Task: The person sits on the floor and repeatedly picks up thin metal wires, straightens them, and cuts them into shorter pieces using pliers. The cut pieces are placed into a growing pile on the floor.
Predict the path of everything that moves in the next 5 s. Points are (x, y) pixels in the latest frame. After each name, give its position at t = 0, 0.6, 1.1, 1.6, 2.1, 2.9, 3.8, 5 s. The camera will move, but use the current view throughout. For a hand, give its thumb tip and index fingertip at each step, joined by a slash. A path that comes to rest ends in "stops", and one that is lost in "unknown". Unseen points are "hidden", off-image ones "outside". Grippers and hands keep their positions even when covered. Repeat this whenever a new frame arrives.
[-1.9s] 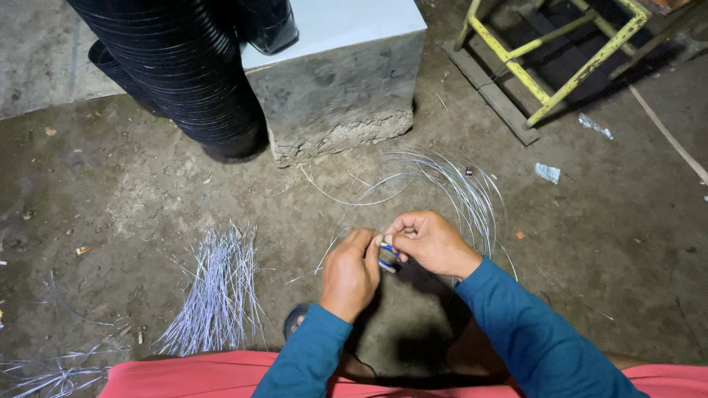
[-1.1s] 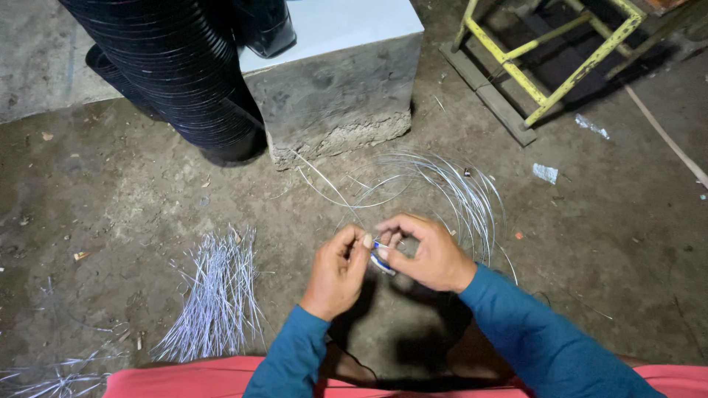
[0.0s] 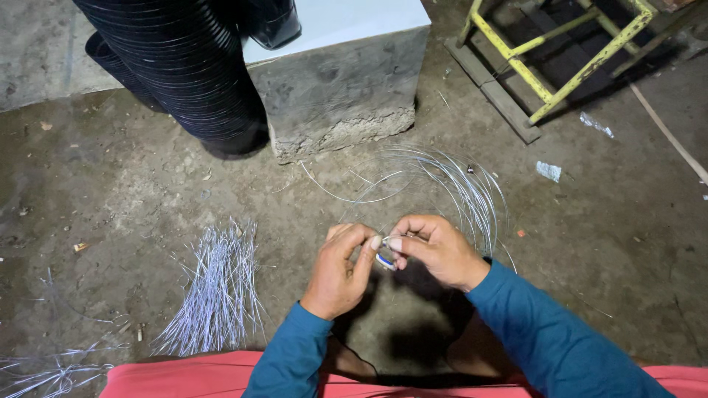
thin silver wire: (383, 238) (377, 252) (392, 245) (402, 238) (421, 212) (376, 232) (212, 263) hidden
left hand: (375, 243)/(373, 244) (376, 255)/(381, 263) (377, 255)/(375, 231) (392, 250)/(395, 255) (380, 252)/(383, 244) (370, 232)/(371, 222) (216, 262)/(205, 256) (364, 272)/(358, 242)
right hand: (390, 242)/(388, 246) (389, 259)/(388, 252) (401, 262)/(405, 255) (412, 223)/(414, 233) (502, 164)/(500, 174) (383, 236)/(385, 242) (445, 244)/(443, 233) (446, 246)/(442, 237)

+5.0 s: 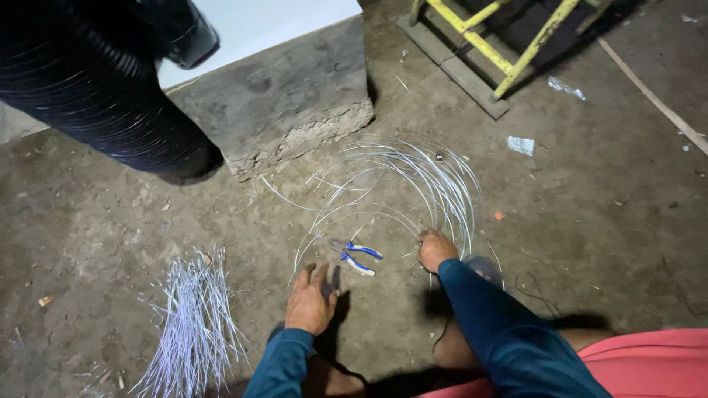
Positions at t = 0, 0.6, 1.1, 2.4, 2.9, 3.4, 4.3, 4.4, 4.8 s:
thin silver wire: hidden hidden (448, 187) (316, 287) (296, 239) (311, 315) (329, 246) (330, 247) (304, 278)
left hand: (333, 294)/(323, 263) (340, 294)/(331, 269) (344, 296)/(336, 270) (199, 254)/(205, 243) (256, 241)/(265, 234) (289, 243)/(297, 236) (327, 260)/(334, 252) (327, 259)/(333, 251) (289, 246)/(300, 238)
right hand: (422, 247)/(418, 237) (465, 219)/(465, 219) (467, 212)/(465, 208) (372, 213)/(377, 201) (338, 265)/(327, 251) (335, 325)/(325, 329) (337, 243)/(333, 228) (337, 243)/(333, 228) (310, 289)/(309, 278)

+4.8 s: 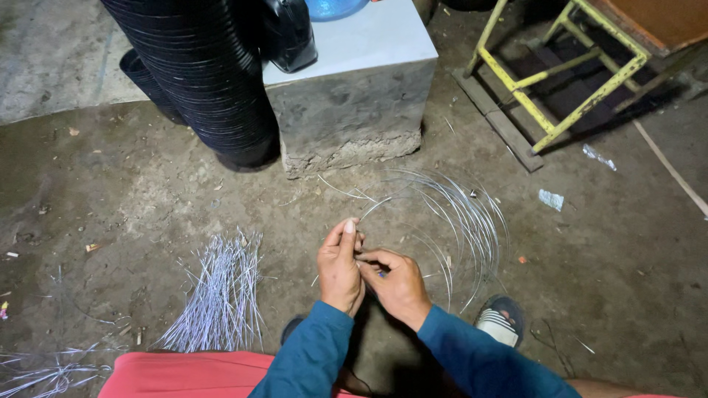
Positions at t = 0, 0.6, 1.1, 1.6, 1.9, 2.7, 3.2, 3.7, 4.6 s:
thin silver wire: (356, 256) (339, 244) (338, 242) (354, 232) (387, 230) (387, 242) (389, 247) (384, 253) (383, 259)
left hand: (349, 226)/(358, 222) (258, 208)/(270, 207) (218, 213)/(224, 211) (247, 201)/(252, 189) (360, 236)/(354, 229) (382, 242)/(383, 241) (385, 247)/(383, 247) (378, 251)/(378, 263) (380, 259)/(382, 269)
right hand: (361, 267)/(360, 258) (386, 254)/(388, 248) (404, 252)/(406, 246) (400, 247)/(403, 245) (403, 236)/(406, 236) (399, 247)/(392, 247) (396, 250)/(394, 254) (396, 271)/(392, 257) (398, 281)/(394, 267)

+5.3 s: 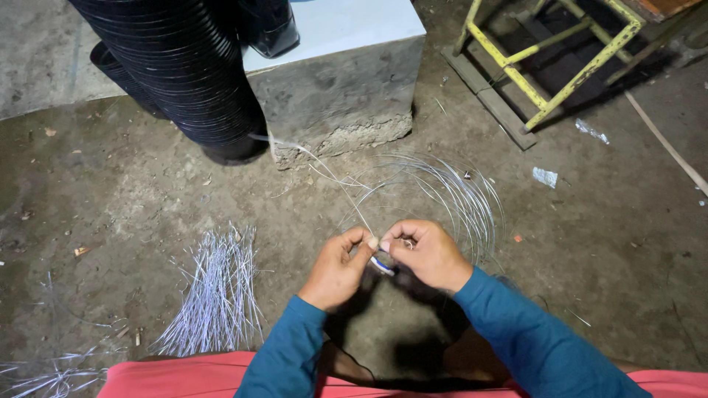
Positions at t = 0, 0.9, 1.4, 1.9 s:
thin silver wire: (372, 234) (386, 240) (406, 233) (442, 196)
left hand: (375, 245)/(376, 251) (384, 249)/(389, 248) (382, 253)/(392, 255) (367, 253)/(360, 232)
right hand: (384, 246)/(384, 248) (396, 237)/(398, 238) (437, 198)/(435, 201) (470, 180)/(467, 185)

